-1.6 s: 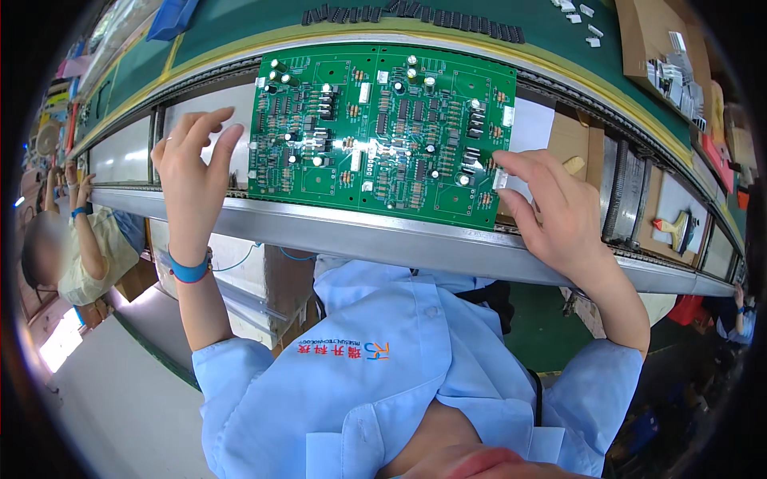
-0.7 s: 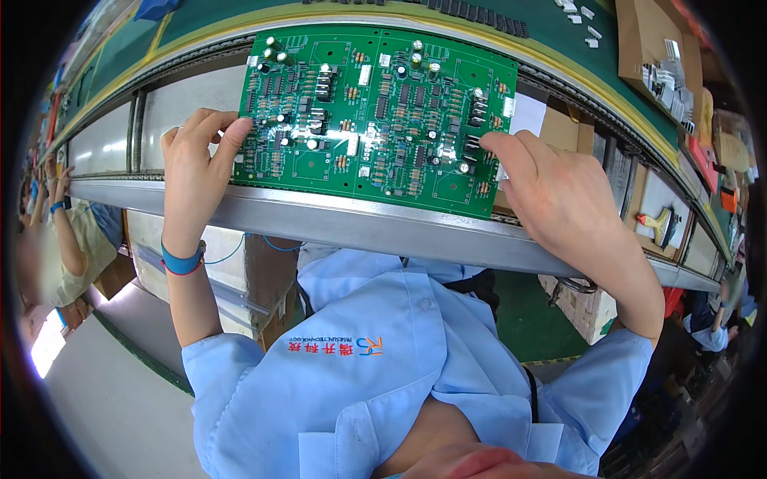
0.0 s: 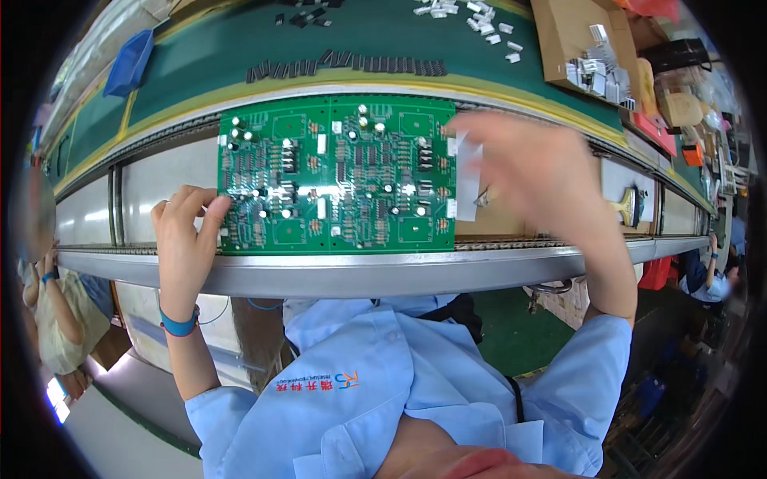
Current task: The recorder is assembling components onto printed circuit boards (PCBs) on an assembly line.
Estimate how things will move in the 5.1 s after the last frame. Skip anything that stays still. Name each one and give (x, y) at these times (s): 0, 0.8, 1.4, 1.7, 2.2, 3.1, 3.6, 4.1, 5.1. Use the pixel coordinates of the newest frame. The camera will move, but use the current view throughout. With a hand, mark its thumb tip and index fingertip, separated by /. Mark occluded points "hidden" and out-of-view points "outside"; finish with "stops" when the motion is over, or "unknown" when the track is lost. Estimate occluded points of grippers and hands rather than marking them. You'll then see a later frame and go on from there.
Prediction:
green printed circuit board: (336, 176) (375, 178) stops
silver finned heat sink: hidden (606, 71) (549, 127) (534, 119) (517, 109) (463, 90) (464, 91) (441, 104) (441, 109)
left hand: (223, 195)/(216, 199) outside (320, 19)/(318, 11) (338, 20)/(340, 15) (365, 99)/(382, 91) (402, 135)/(414, 128) (401, 139)/(411, 132) (314, 17)/(314, 3) (298, 19)/(286, 16)
right hand: (491, 149)/(480, 124) (614, 68)/(606, 54) (556, 86)/(526, 84) (544, 97)/(510, 90) (522, 115)/(494, 86) (464, 102)/(455, 80) (466, 102)/(458, 79) (454, 112)/(438, 78) (592, 64)/(590, 37)

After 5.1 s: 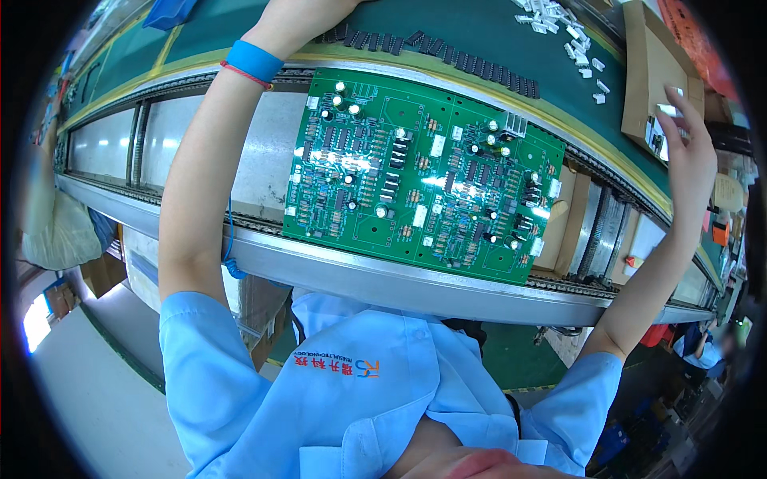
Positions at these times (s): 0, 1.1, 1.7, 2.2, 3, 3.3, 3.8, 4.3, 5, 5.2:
silver finned heat sink: hidden (683, 106) (658, 115) (529, 68) (370, 79) (364, 80) (374, 74) (372, 81) stops
small black transistor: hidden (356, 68) (346, 57) (337, 46) hidden hidden hidden hidden hidden hidden
left hand: outside (336, 72)/(345, 52) (349, 87)/(352, 85) (326, 53)/(319, 51) (288, 46)/(278, 42) (289, 41)/(285, 34) (291, 62)/(284, 61) (295, 100)/(297, 102) (292, 104)/(299, 106) (292, 106)/(301, 105)
right hand: (660, 118)/(664, 90) (692, 119)/(690, 94) (668, 129)/(665, 93) (554, 84)/(534, 48) (384, 91)/(366, 56) (377, 91)/(355, 60) (390, 82)/(373, 44) (393, 90)/(366, 49) (391, 96)/(348, 52) (394, 96)/(350, 53)

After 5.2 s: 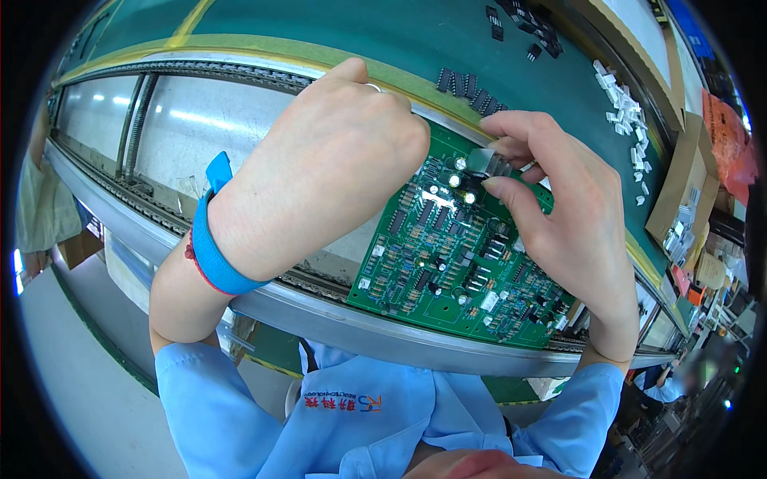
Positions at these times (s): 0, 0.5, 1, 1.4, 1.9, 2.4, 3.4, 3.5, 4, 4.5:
silver finned heat sink: (485, 164) (492, 161) (491, 165) (495, 156) (496, 165) (509, 168) (496, 169) (495, 172) (485, 168) (485, 168)
left hand: (372, 148)/(383, 149) (376, 149)/(378, 146) (376, 152)/(376, 147) (377, 150)/(380, 147) (372, 144)/(375, 142) (439, 201)/(464, 186) (421, 185)/(451, 176) (423, 194)/(451, 185) (414, 188)/(434, 183) (417, 179)/(437, 180)
right hand: (502, 183)/(485, 128) (503, 179)/(493, 124) (501, 188)/(486, 139) (509, 180)/(496, 122) (512, 182)/(499, 125) (521, 185)/(512, 128) (503, 184)/(483, 136) (503, 190)/(480, 139) (531, 208)/(532, 136) (577, 264)/(602, 211)

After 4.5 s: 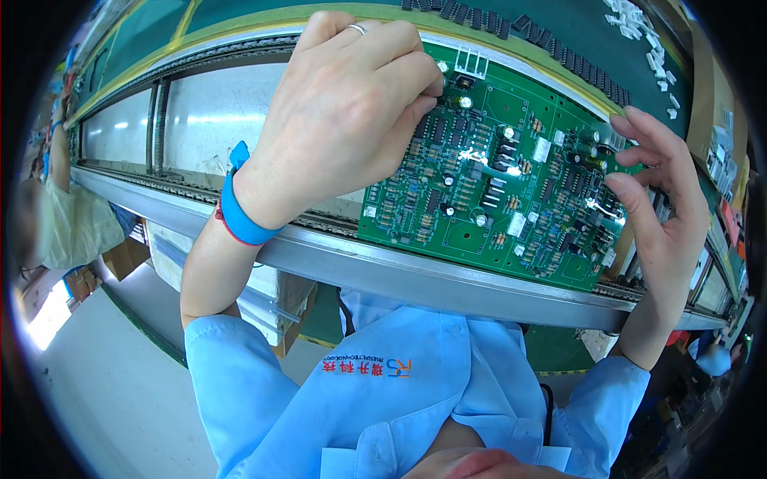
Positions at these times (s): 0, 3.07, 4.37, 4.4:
yellow and black transformer: hidden (615, 164) (631, 173) (631, 173)
right hand: (618, 179)/(631, 109) (614, 176)/(623, 149) (657, 229)/(672, 204) unknown

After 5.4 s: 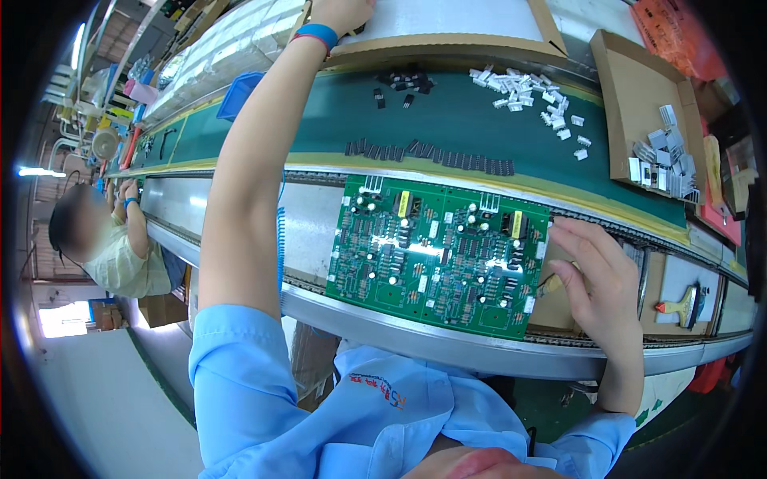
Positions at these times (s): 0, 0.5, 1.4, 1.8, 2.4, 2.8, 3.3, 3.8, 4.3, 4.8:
yellow and black transformer: hidden hidden hidden hidden hidden hidden (478, 166) (501, 327) stops
left hand: outside outside (370, 307)/(397, 278) (370, 307)/(398, 278) (322, 45)/(329, 25) (340, 21)/(346, 12) (452, 173)/(488, 144) (476, 327)/(507, 313) (472, 325)/(501, 309) (154, 213)/(140, 169)
right hand: (558, 264)/(556, 234) (559, 258)/(555, 228) (586, 223)/(580, 197) (583, 225)/(576, 201) (577, 233)/(575, 211) (584, 220)/(583, 201) (596, 218)/(597, 199) (593, 219)/(596, 202) (589, 218)/(594, 201) (597, 213)/(597, 190)

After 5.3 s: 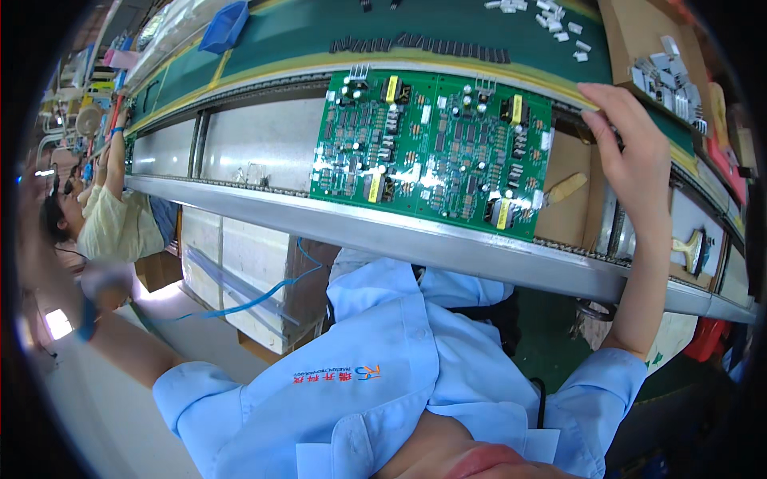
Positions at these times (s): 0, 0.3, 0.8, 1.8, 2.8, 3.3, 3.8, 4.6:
green printed circuit board: (428, 147) (428, 147) (435, 155) (464, 157) (464, 157) (464, 157) (508, 162) (542, 166)
left hand: (61, 174)/(62, 161) (280, 134)/(283, 142) (336, 145)/(317, 160) (337, 51)/(319, 65) (337, 60)/(319, 74) (326, 128)/(326, 132) (379, 167)/(379, 166) (353, 169)/(363, 162)
right hand: (585, 109)/(579, 85) (593, 113)/(587, 96) (592, 103)/(589, 87) (588, 61)/(581, 49) (597, 69)/(583, 51) (546, 66)/(534, 42) (548, 68)/(535, 48) (543, 72)/(551, 73)

